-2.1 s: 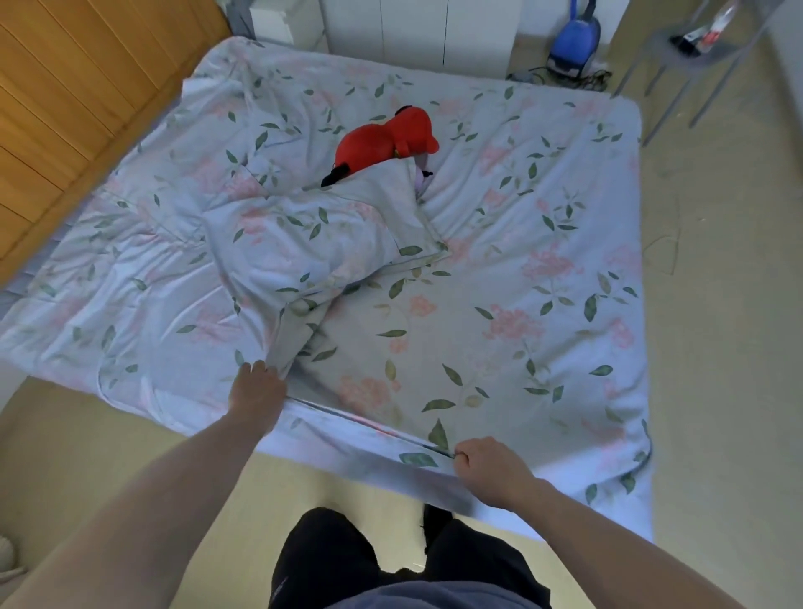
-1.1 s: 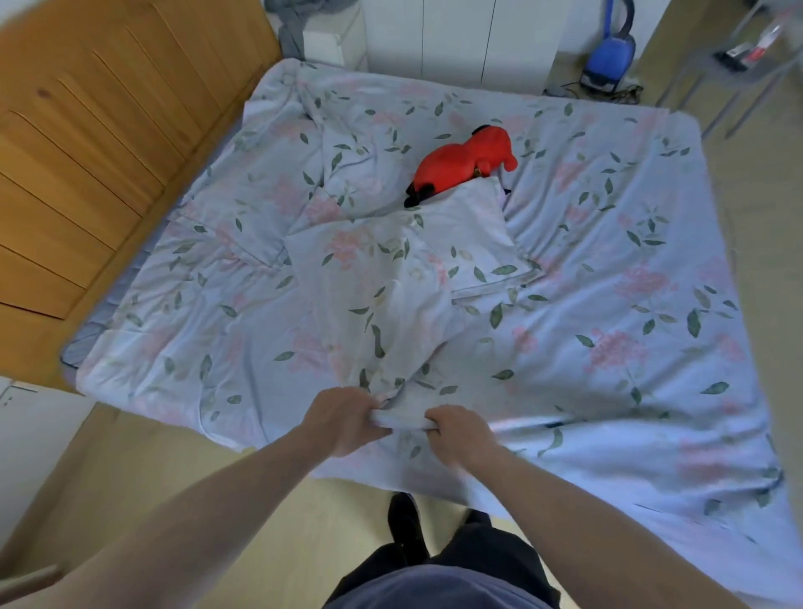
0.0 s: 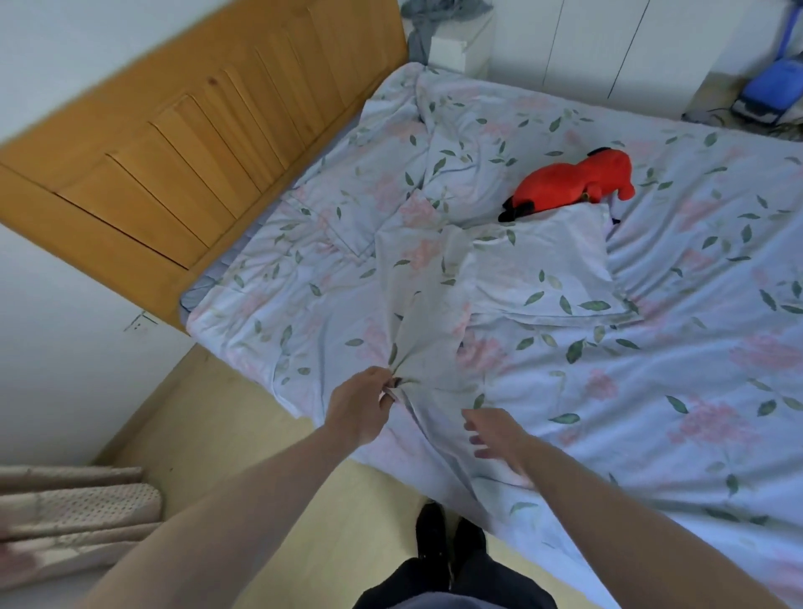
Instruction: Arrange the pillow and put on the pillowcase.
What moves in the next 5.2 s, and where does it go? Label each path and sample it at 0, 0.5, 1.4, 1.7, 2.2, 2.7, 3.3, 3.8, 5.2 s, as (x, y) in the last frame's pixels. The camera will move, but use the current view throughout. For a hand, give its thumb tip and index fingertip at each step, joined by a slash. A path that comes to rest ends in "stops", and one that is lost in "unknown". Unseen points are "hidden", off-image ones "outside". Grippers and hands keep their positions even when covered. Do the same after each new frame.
floral duvet cover: (602, 345) (566, 328) (397, 308) (395, 284) (367, 278) (371, 279) (392, 277) (345, 252) (327, 262)
left hand: (391, 391)/(392, 381) (373, 400)/(373, 397) (222, 309)/(226, 315) (256, 297)/(257, 311) (249, 312)/(246, 315) (243, 314)/(238, 314) (251, 319)/(248, 320) (231, 249)/(235, 272) (208, 290)/(214, 300)
right hand: (464, 418)/(465, 428) (408, 350)/(394, 381) (267, 346)/(252, 332) (254, 355)/(229, 341) (281, 328)/(288, 330) (285, 297)/(295, 325) (297, 307)/(300, 312) (207, 290)/(204, 290) (188, 315)/(186, 327)

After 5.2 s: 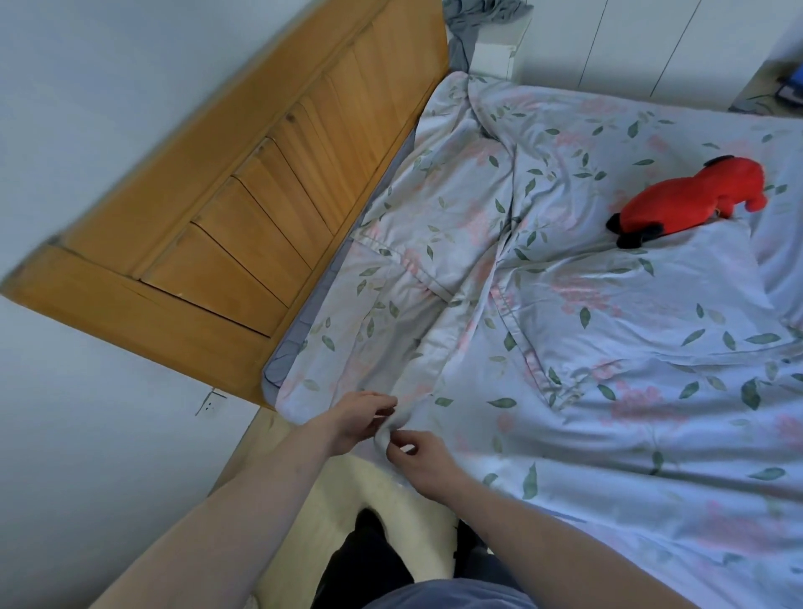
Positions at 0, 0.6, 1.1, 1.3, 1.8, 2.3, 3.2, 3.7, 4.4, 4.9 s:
floral duvet cover: (640, 383) (543, 409) (509, 426) (498, 426) (470, 421) (471, 398) (460, 351) (472, 301) (459, 265) (435, 255)
floral pillow: (442, 211) (442, 211) (442, 211) (442, 211) (442, 211) (442, 211) (442, 211) (442, 211) (431, 212) (384, 172)
left hand: (397, 401)/(397, 410) (317, 412)/(319, 418) (264, 401)/(264, 405) (245, 413)/(245, 418) (263, 416)/(267, 421) (267, 417)/(264, 427) (306, 408)/(305, 412) (385, 312)/(383, 309) (397, 322)/(384, 323) (368, 309)/(353, 311)
right hand: (387, 443)/(385, 458) (362, 476)/(394, 436) (428, 497)/(420, 484) (414, 510)/(400, 519) (334, 482)/(361, 449) (345, 464)/(352, 477) (414, 403)/(416, 396) (420, 289)/(433, 272) (442, 268)/(450, 258) (413, 175)/(406, 159)

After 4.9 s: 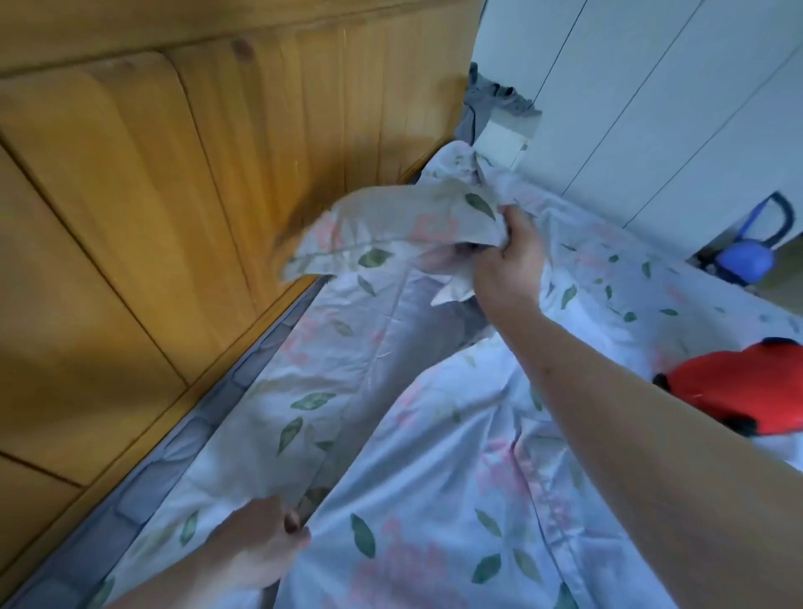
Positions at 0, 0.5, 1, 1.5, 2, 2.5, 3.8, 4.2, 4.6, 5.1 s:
floral duvet cover: (514, 452) (673, 348) (673, 348) (673, 348) (673, 348) (673, 348) (509, 534) (483, 590) (461, 587) outside
floral pillow: (401, 232) (369, 382) (350, 374) (388, 240) (480, 257) (607, 134) (557, 314) stops
left hand: (308, 528)/(270, 535) (250, 447)/(231, 442) (298, 360)/(263, 363) (331, 222)/(297, 163) (446, 208)/(446, 153) (578, 93)/(582, 14) (231, 602)/outside outside outside outside
right hand: (494, 262)/(486, 226) (406, 452)/(414, 447) (395, 357)/(394, 363) (482, 231)/(465, 215) (582, 269)/(580, 239) (726, 107)/(787, 67) outside outside outside outside

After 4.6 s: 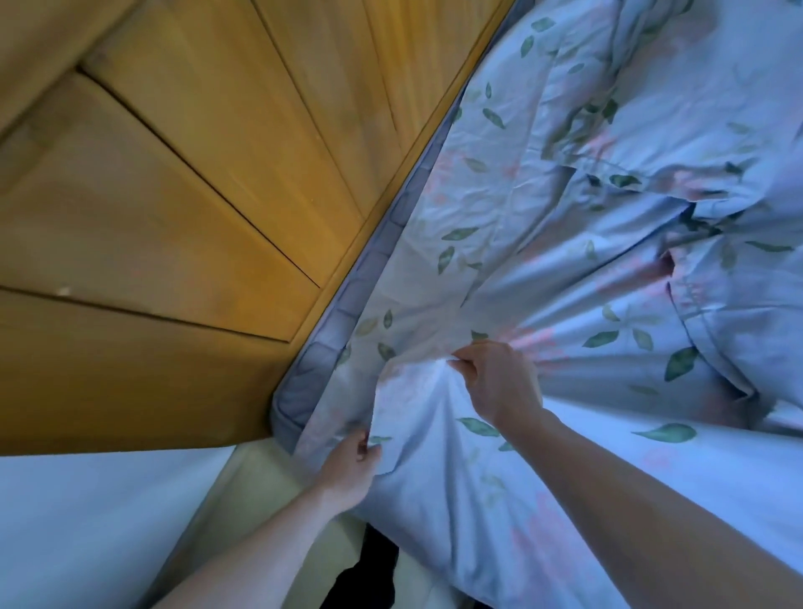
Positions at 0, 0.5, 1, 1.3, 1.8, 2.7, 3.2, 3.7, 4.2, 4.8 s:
floral duvet cover: (609, 345) (594, 355) (582, 396) (627, 467) outside outside outside outside outside hidden
left hand: (379, 443)/(381, 454) (325, 443)/(318, 469) (308, 509)/(311, 527) (294, 552)/(295, 582) (214, 537)/(155, 605) (161, 549)/(129, 589) outside outside outside outside
right hand: (455, 352)/(456, 359) (436, 348)/(443, 358) (415, 494)/(422, 453) outside/(409, 602) outside outside outside outside outside outside

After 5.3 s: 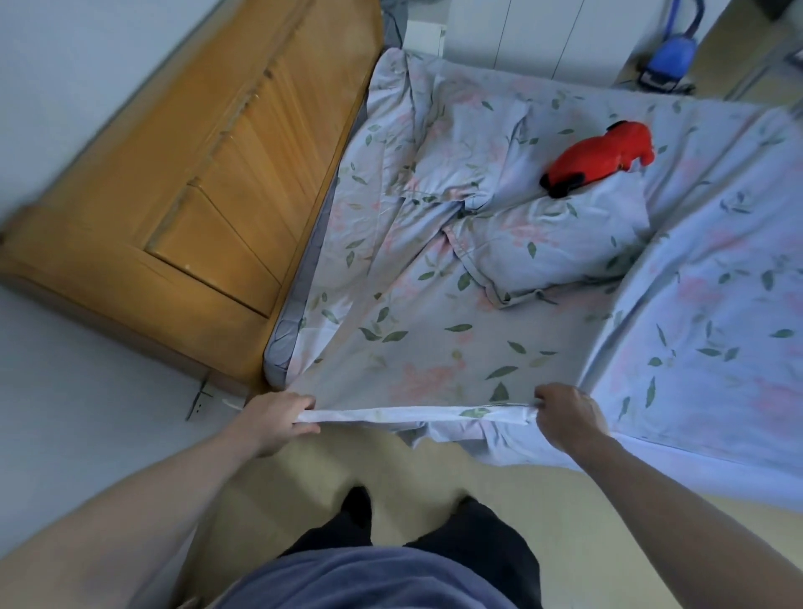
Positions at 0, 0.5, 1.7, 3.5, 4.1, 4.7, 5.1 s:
floral duvet cover: (565, 308) (612, 300) (633, 298) (599, 316) (558, 328) (576, 323) (603, 309)
left hand: (319, 427)/(301, 417) (421, 460)/(412, 457) (501, 403)/(501, 408) (345, 436)/(348, 433) (310, 478)/(307, 478) (530, 460)/(520, 440) (496, 452)/(502, 445)
right hand: (554, 413)/(545, 417) (531, 414)/(530, 425) (553, 421)/(566, 387) (562, 444)/(592, 452) (546, 451)/(558, 459) (538, 450)/(557, 461) (616, 444)/(594, 435)

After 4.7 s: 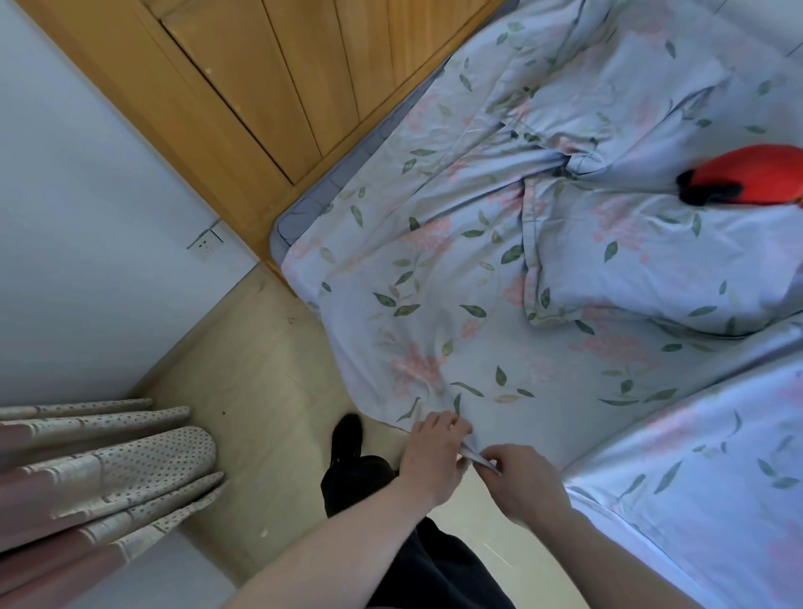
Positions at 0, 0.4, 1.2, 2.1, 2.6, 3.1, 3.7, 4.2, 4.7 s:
floral duvet cover: (609, 345) (655, 345) (738, 391) outside outside outside outside outside outside
left hand: (464, 457)/(467, 432) (429, 429)/(438, 426) (458, 434)/(465, 439) outside (661, 574)/(669, 569) outside outside outside outside
right hand: (474, 454)/(488, 476) (568, 499)/(549, 476) (662, 567)/(686, 602) outside outside outside outside outside outside

